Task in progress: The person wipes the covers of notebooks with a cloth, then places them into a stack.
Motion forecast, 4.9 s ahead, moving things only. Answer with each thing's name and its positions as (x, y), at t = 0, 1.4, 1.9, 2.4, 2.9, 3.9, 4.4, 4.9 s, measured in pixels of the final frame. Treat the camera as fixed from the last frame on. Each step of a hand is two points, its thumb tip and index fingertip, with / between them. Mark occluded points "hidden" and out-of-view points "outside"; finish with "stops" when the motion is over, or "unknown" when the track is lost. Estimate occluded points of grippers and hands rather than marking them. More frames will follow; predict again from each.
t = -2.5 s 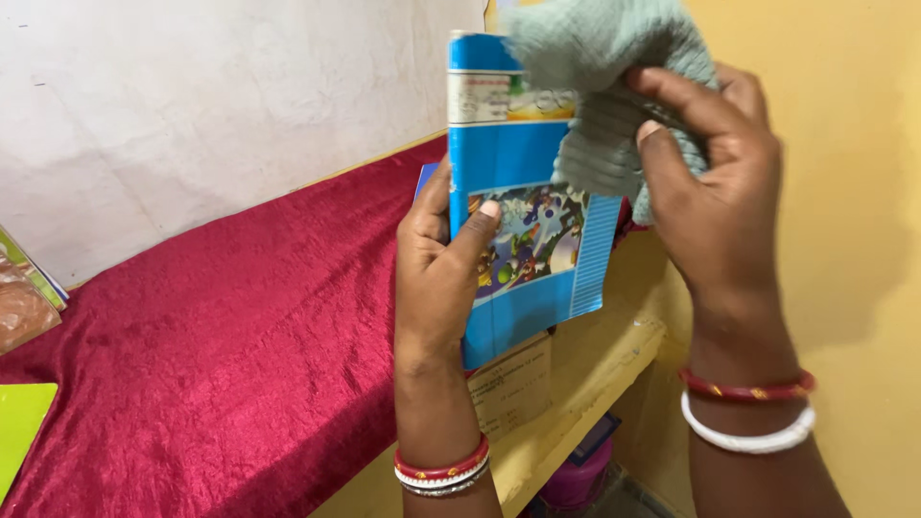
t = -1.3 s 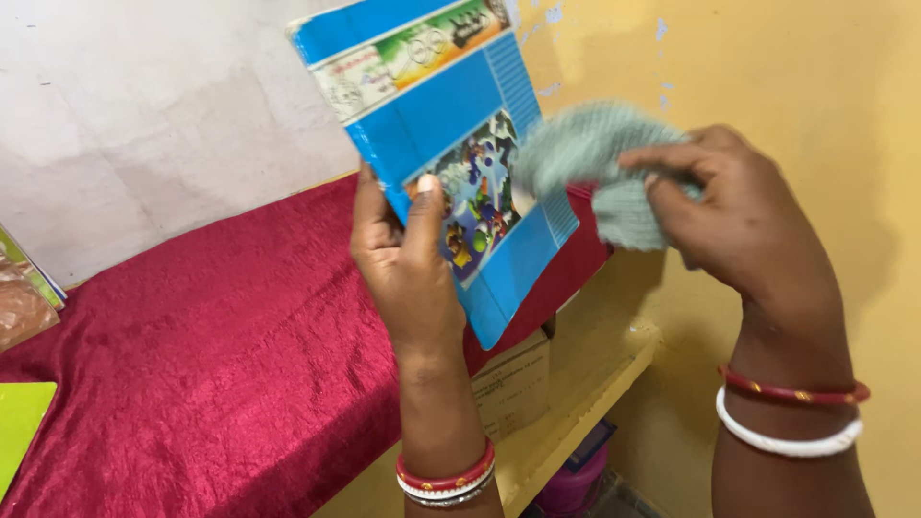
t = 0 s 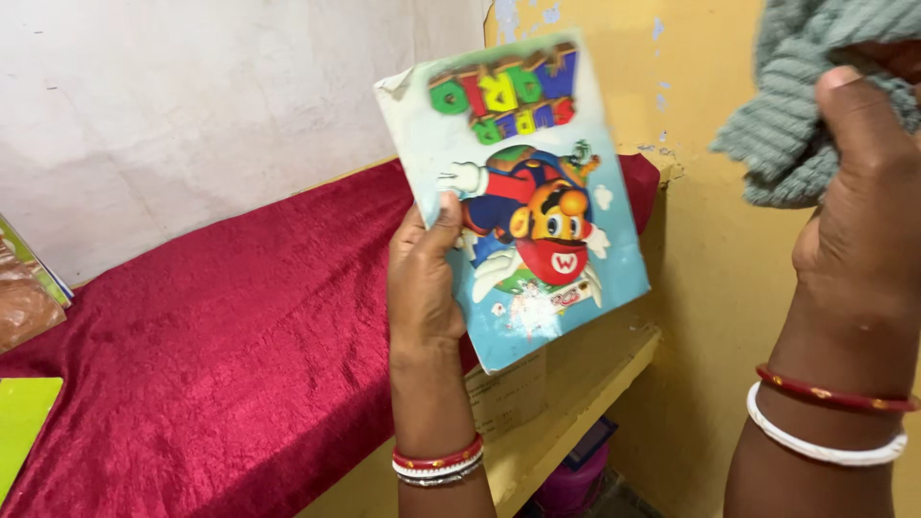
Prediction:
blue Super Mario notebook: (515, 199) (465, 196) (519, 208) (541, 209) (527, 195) (623, 205) (528, 207) (511, 206)
pale green knitted cloth: (806, 94) (597, 194) (627, 132) (681, 104) (669, 96) outside (633, 98) (629, 106)
left hand: (450, 195)/(472, 183) (405, 202)/(424, 190) (466, 196)/(486, 192) (497, 199)/(518, 186) (489, 187)/(505, 173) (504, 198)/(522, 180) (458, 186)/(471, 164) (450, 188)/(466, 186)
right hand: (836, 92)/(862, 54) (631, 223)/(607, 208) (650, 165)/(636, 136) (698, 134)/(700, 98) (687, 128)/(685, 93) (762, 118)/(735, 79) (672, 202)/(669, 155) (656, 158)/(653, 116)

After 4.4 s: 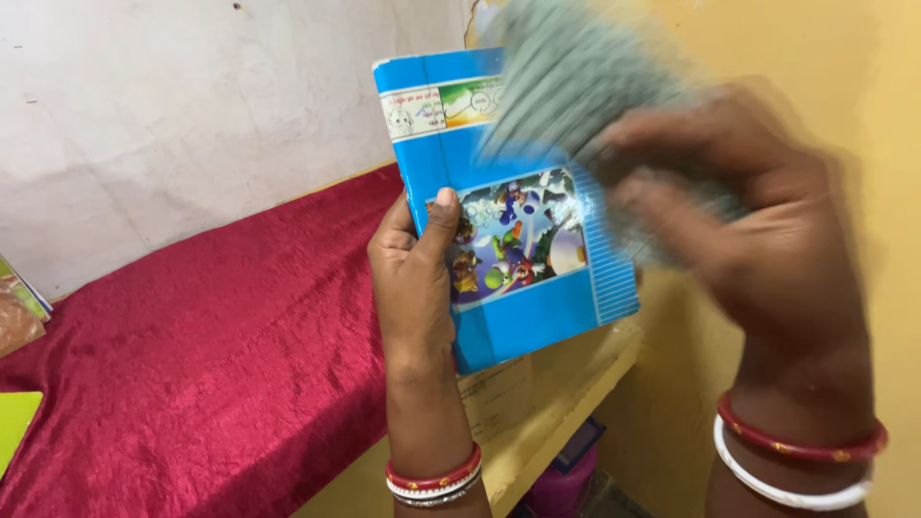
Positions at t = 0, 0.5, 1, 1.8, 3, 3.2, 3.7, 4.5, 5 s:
blue Super Mario notebook: (511, 213) (493, 212) (517, 221) (449, 190) (514, 228) (548, 232) (549, 237) (533, 224) (484, 190)
pale green knitted cloth: (604, 108) (601, 115) (645, 128) (591, 278) (698, 101) (575, 130) (566, 169) (722, 115) (675, 106)
left hand: (442, 193)/(455, 172) (433, 195)/(449, 193) (460, 205)/(473, 192) (396, 197)/(408, 190) (468, 208)/(482, 205) (502, 209)/(512, 199) (494, 210)/(502, 194) (490, 220)/(494, 191) (431, 196)/(443, 186)
right hand: (645, 206)/(639, 162) (628, 165)/(624, 125) (656, 155)/(680, 74) (637, 265)/(609, 234) (715, 118)/(740, 52) (638, 165)/(629, 94) (638, 188)/(623, 129) (737, 127)/(757, 75) (708, 147)/(719, 86)

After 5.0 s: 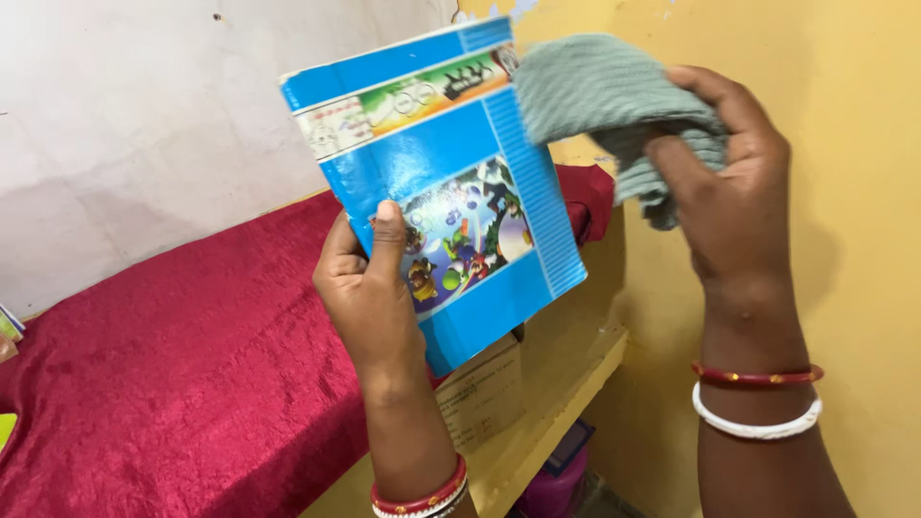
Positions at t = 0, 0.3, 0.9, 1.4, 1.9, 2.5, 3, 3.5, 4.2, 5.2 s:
blue Super Mario notebook: (443, 199) (392, 168) (501, 199) (540, 179) (525, 194) (457, 196) (549, 213) (546, 225) (523, 181) (491, 191)
pale green knitted cloth: (626, 108) (504, 241) (507, 150) (633, 107) (663, 105) (675, 136) (698, 90) (697, 116) (544, 161) (734, 115)
left hand: (390, 207)/(402, 196) (345, 207)/(365, 208) (449, 164)/(502, 132) (505, 192)/(517, 136) (461, 202)/(456, 172) (411, 201)/(398, 182) (504, 218)/(503, 182) (504, 236)/(503, 190) (483, 182)/(499, 138) (451, 198)/(448, 175)
right hand: (660, 147)/(667, 87) (574, 236)/(529, 193) (496, 255)/(492, 124) (610, 174)/(617, 75) (651, 138)/(664, 82) (674, 148)/(673, 99) (708, 104)/(731, 42) (696, 146)/(708, 95) (514, 295)/(523, 140) (744, 124)/(760, 71)

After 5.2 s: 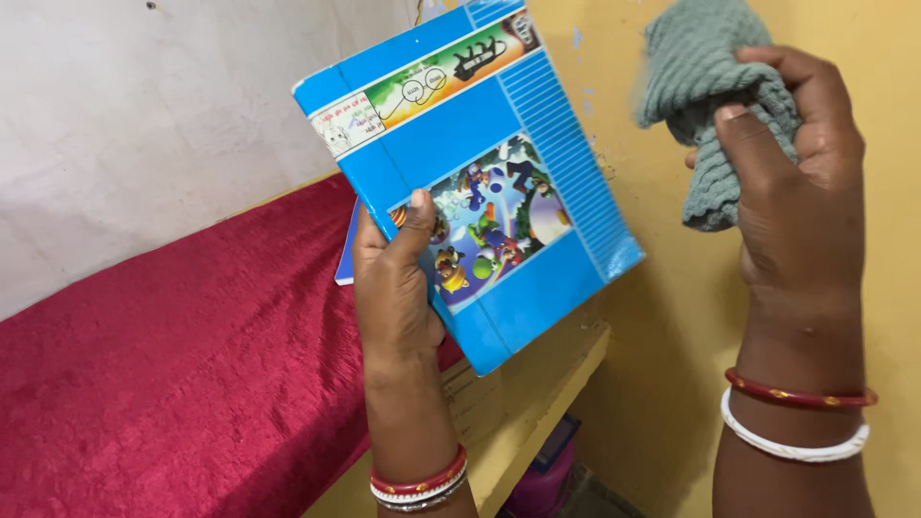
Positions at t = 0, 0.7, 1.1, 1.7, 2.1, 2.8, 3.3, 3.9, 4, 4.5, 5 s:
blue Super Mario notebook: (463, 184) (484, 185) (416, 186) (484, 199) (382, 163) (520, 198) (540, 224) (512, 193) (486, 181) (314, 143) (353, 146)
pale green knitted cloth: (712, 101) (584, 58) (609, 166) (673, 64) (593, 201) (660, 72) (665, 81) (700, 63) (716, 54) (656, 191) (579, 232)
left hand: (420, 192)/(418, 168) (445, 184)/(450, 164) (386, 192)/(389, 174) (443, 205)/(454, 187) (333, 198)/(339, 176) (483, 200)/(491, 181) (510, 235)/(521, 194) (472, 214)/(476, 188) (447, 210)/(453, 195) (285, 202)/(289, 190) (326, 191)/(340, 182)
right hand: (723, 111)/(739, 54) (660, 124)/(647, 56) (664, 183)/(632, 147) (703, 103)/(704, 40) (660, 224)/(619, 207) (700, 116)/(693, 54) (697, 132)/(683, 89) (703, 99)/(694, 40) (737, 92)/(747, 23) (689, 216)/(648, 200) (650, 259)/(582, 256)

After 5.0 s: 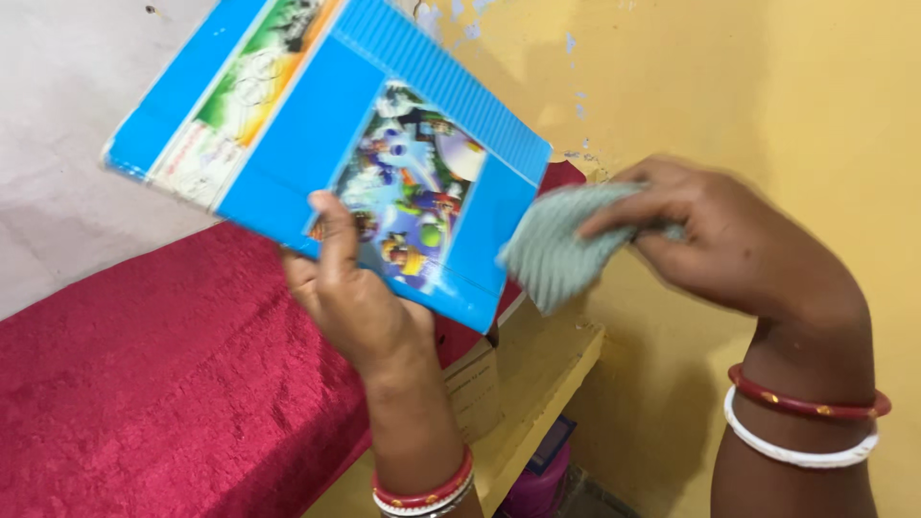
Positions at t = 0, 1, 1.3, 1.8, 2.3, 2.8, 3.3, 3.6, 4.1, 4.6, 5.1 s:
blue Super Mario notebook: (345, 151) (540, 165) (478, 191) (411, 179) (530, 202) (541, 230) (459, 160) (371, 149) (357, 160) (483, 154) (448, 175)
pale green knitted cloth: (568, 237) (736, 150) (716, 72) (620, 146) (701, 52) (694, 64) (556, 176) (592, 185) (526, 195) (646, 150) (615, 80)
left hand: (318, 196)/(332, 187) (430, 193)/(433, 170) (428, 196)/(443, 179) (383, 197)/(391, 177) (492, 214)/(505, 212) (510, 239)/(521, 227) (423, 192)/(434, 179) (351, 189)/(370, 175) (344, 189)/(383, 178) (432, 179)/(370, 149) (393, 185)/(395, 160)
right hand: (637, 264)/(571, 260) (668, 161)/(641, 107) (696, 109)/(722, 48) (675, 177)/(641, 147) (723, 105)/(716, 53) (709, 119)/(705, 68) (656, 186)/(621, 153) (648, 234)/(598, 215) (559, 247)/(538, 207) (610, 174)/(585, 130) (639, 133)/(635, 90)

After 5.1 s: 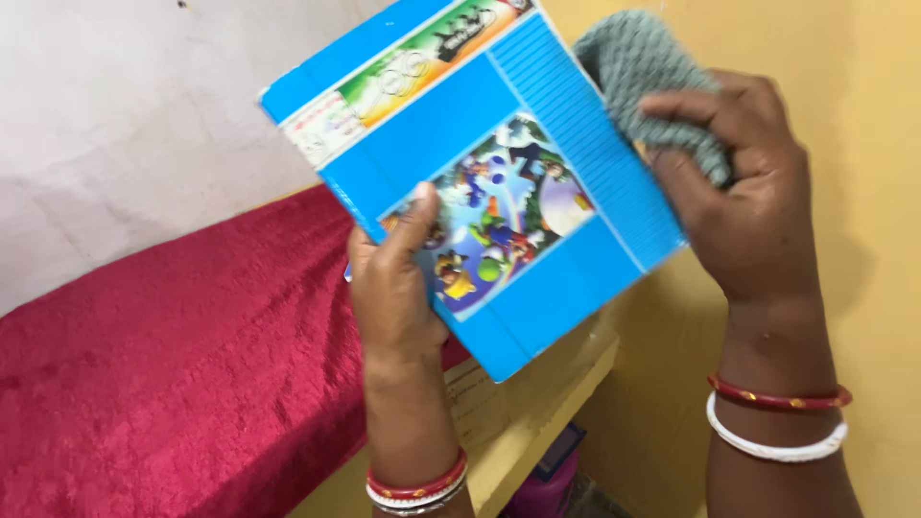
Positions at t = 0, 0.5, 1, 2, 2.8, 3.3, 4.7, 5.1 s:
blue Super Mario notebook: (475, 180) (142, 116) (49, 188) outside outside outside outside outside
pale green knitted cloth: (648, 89) (443, 122) (368, 234) hidden hidden hidden hidden hidden
left hand: (420, 188)/(423, 164) (109, 123)/(108, 104) outside outside outside unknown
right hand: (671, 143)/(667, 100) (481, 141)/(466, 118) (283, 172)/(281, 158) outside outside outside unknown

